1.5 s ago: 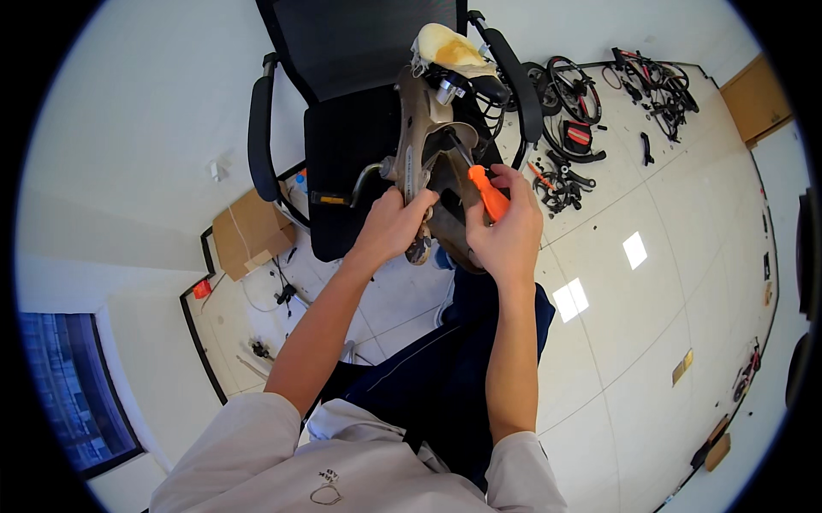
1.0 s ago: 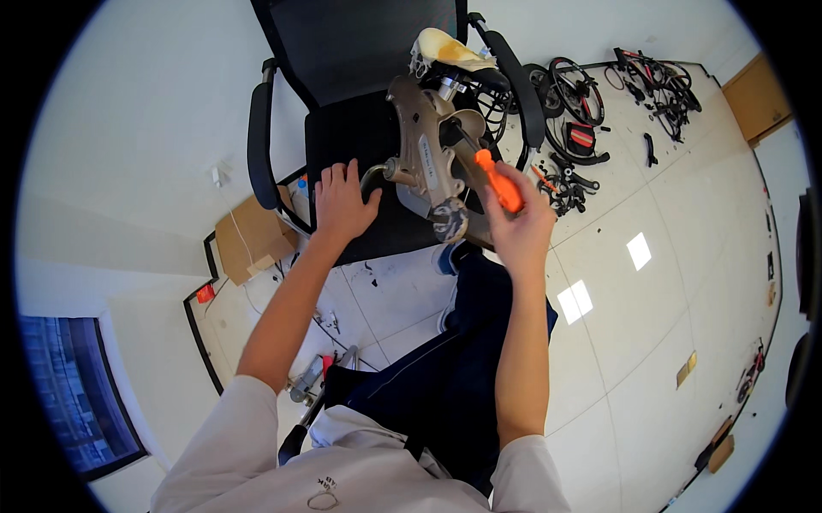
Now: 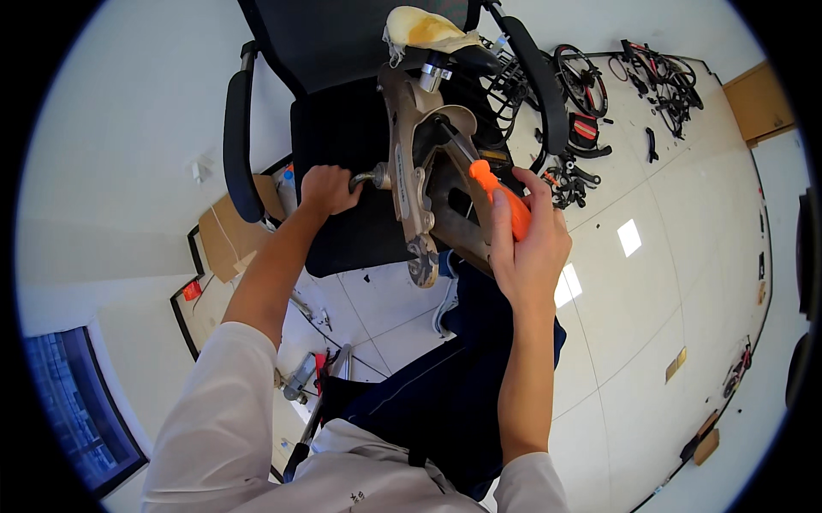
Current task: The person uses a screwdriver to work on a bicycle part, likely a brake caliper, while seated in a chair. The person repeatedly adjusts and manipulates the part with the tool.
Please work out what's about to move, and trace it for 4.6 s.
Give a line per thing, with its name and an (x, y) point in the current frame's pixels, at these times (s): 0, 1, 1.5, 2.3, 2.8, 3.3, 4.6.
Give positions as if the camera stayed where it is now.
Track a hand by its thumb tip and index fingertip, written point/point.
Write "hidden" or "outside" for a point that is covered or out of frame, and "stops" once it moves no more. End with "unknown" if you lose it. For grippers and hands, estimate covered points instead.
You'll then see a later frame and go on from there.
orange-handled screwdriver: (487, 180) (470, 176) (468, 173) (471, 174) (471, 181) (450, 187) (454, 182)
bronze child's bicycle frame with saddle: (432, 151) (434, 153) (433, 151) (433, 152) (428, 149) (373, 144) (422, 157)
left hand: (361, 184)/(341, 187) (361, 188)/(344, 189) (360, 187)/(343, 189) (362, 186)/(344, 188) (358, 189)/(341, 187) (336, 203)/(322, 199) (357, 195)/(341, 197)
right hand: (497, 200)/(519, 178) (464, 205)/(502, 194) (468, 216)/(496, 190) (481, 214)/(510, 184) (476, 236)/(501, 186) (439, 235)/(467, 172) (454, 214)/(490, 178)

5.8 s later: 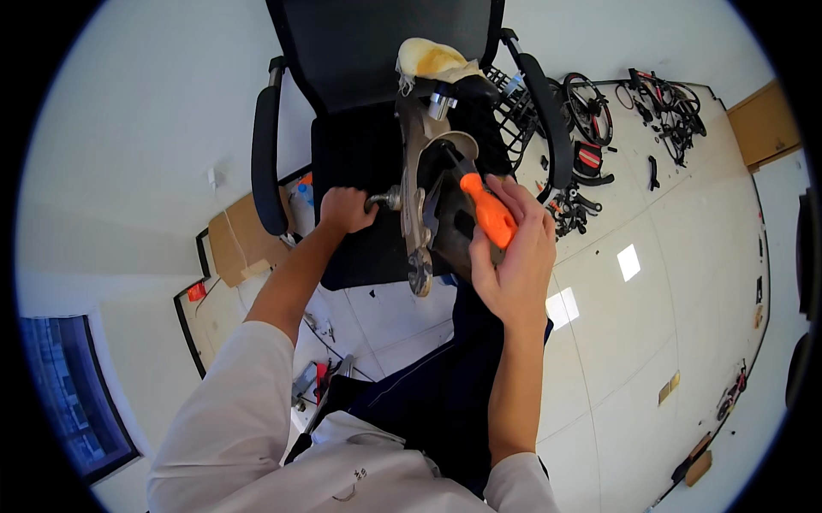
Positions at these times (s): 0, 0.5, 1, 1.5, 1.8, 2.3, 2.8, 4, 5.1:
orange-handled screwdriver: (478, 194) (474, 199) (473, 201) (443, 253) (418, 269) (420, 251) stops
right hand: (483, 226)/(508, 184) (468, 221)/(500, 204) (469, 223)/(501, 217) (440, 283)/(464, 271) (403, 300)/(426, 287) (405, 276)/(428, 267) (408, 280)/(429, 273) (412, 278)/(433, 266) (412, 277)/(433, 267)

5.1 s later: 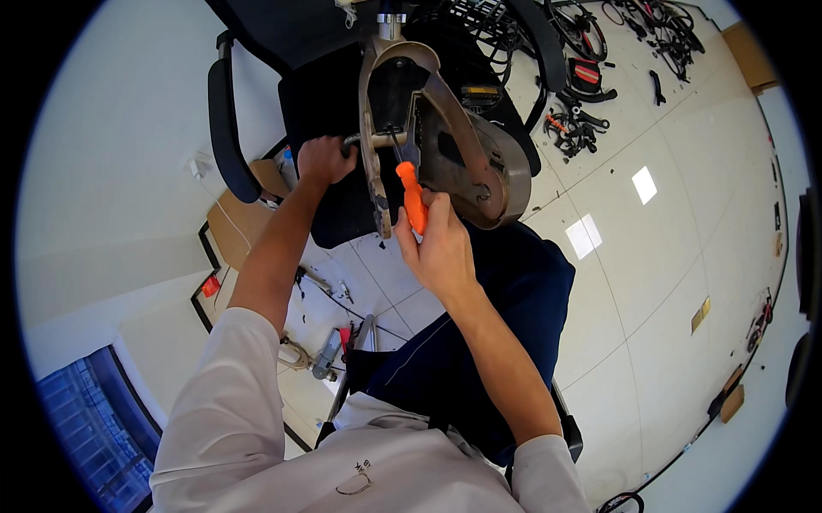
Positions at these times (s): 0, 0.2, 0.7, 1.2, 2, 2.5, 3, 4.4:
orange-handled screwdriver: (410, 182) (409, 182) (407, 183) (404, 183) (402, 164) (412, 170) stops
bronze child's bicycle frame with saddle: (414, 103) (413, 103) (410, 100) (408, 103) (391, 104) (426, 97) (428, 93) (421, 95)
right hand: (401, 215)/(424, 199) (402, 214)/(424, 198) (402, 221)/(414, 203) (398, 221)/(412, 200) (390, 207)/(408, 182) (404, 207)/(423, 182) (405, 200)/(422, 182) (405, 203)/(417, 179)

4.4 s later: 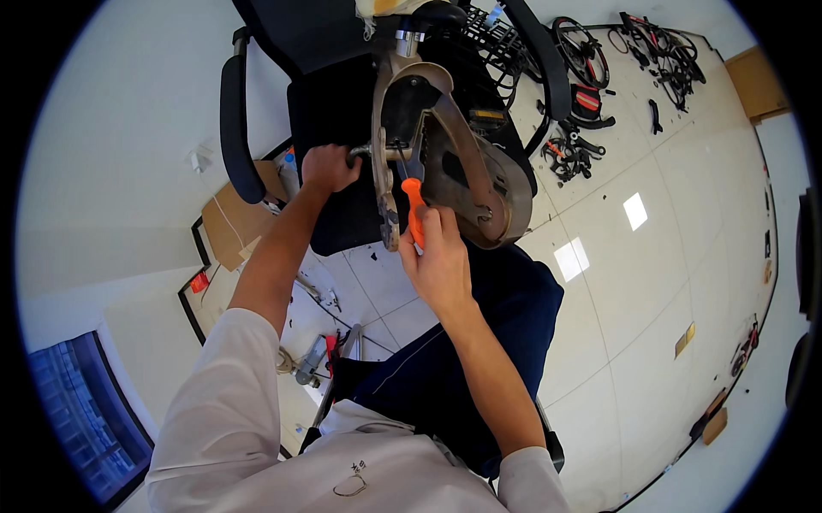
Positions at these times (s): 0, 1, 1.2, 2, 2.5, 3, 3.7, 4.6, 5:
right hand: (407, 234)/(421, 211) (406, 224)/(427, 196) (404, 223)/(425, 197) (408, 226)/(408, 206) (382, 218)/(411, 184) (396, 222)/(409, 196) (402, 220)/(424, 188) (404, 218)/(425, 208) (404, 225)/(421, 218)

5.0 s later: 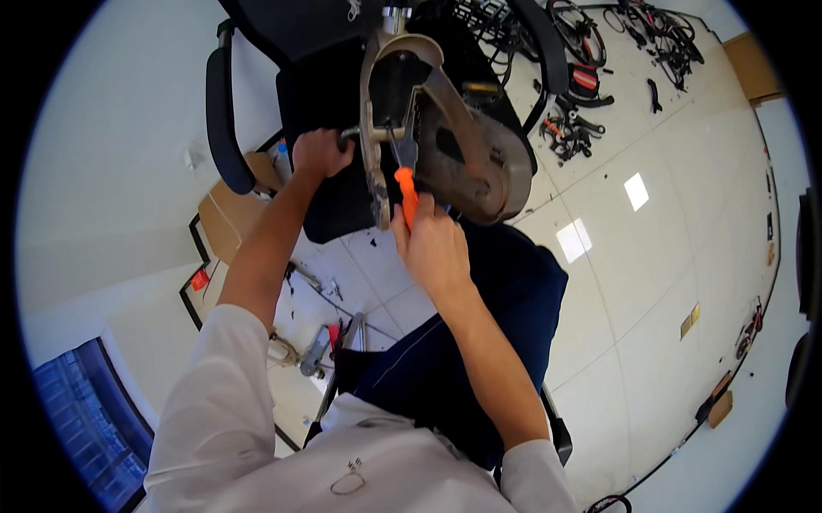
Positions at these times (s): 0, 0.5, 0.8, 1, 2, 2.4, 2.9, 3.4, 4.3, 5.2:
orange-handled screwdriver: (406, 183) (404, 186) (391, 181) (386, 184) (399, 160) (401, 160) (446, 112) (437, 105) (436, 108) (440, 78)
bronze child's bicycle frame with saddle: (414, 94) (412, 98) (388, 117) (381, 122) (424, 104) (422, 100) stops
left hand: (350, 144)/(334, 147) (349, 146)/(333, 150) (331, 164)/(325, 156) (331, 160)/(326, 155) (355, 147)/(340, 150) stops
right hand: (401, 211)/(418, 203) (394, 197)/(416, 184) (381, 212)/(403, 186) (375, 209)/(401, 185) (402, 188)/(411, 170) (405, 189)/(415, 174) (448, 147)/(460, 120) (443, 135)/(453, 108) (447, 141)/(456, 111) (450, 91)/(464, 85)

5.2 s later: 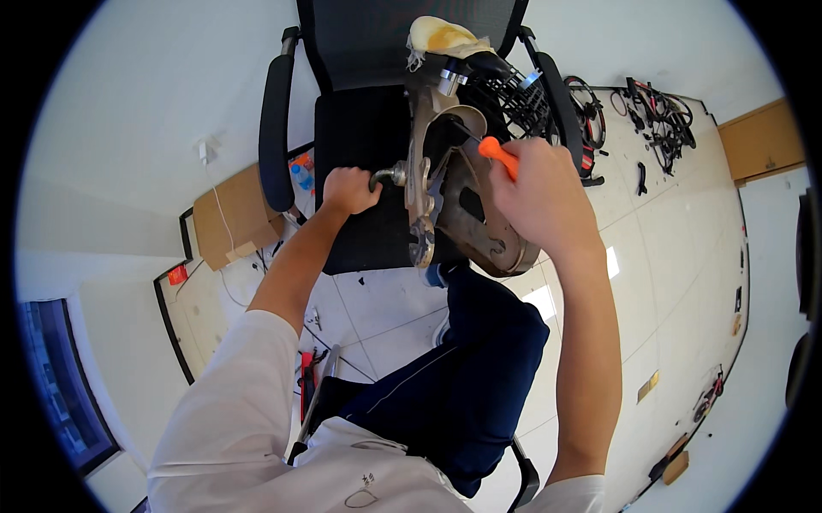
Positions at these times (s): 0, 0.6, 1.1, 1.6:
orange-handled screwdriver: (495, 151) (488, 128) (472, 140) (478, 150)
right hand: (503, 166)/(511, 162) (504, 128)/(516, 140) (495, 171)/(492, 156) (486, 166)/(496, 155)

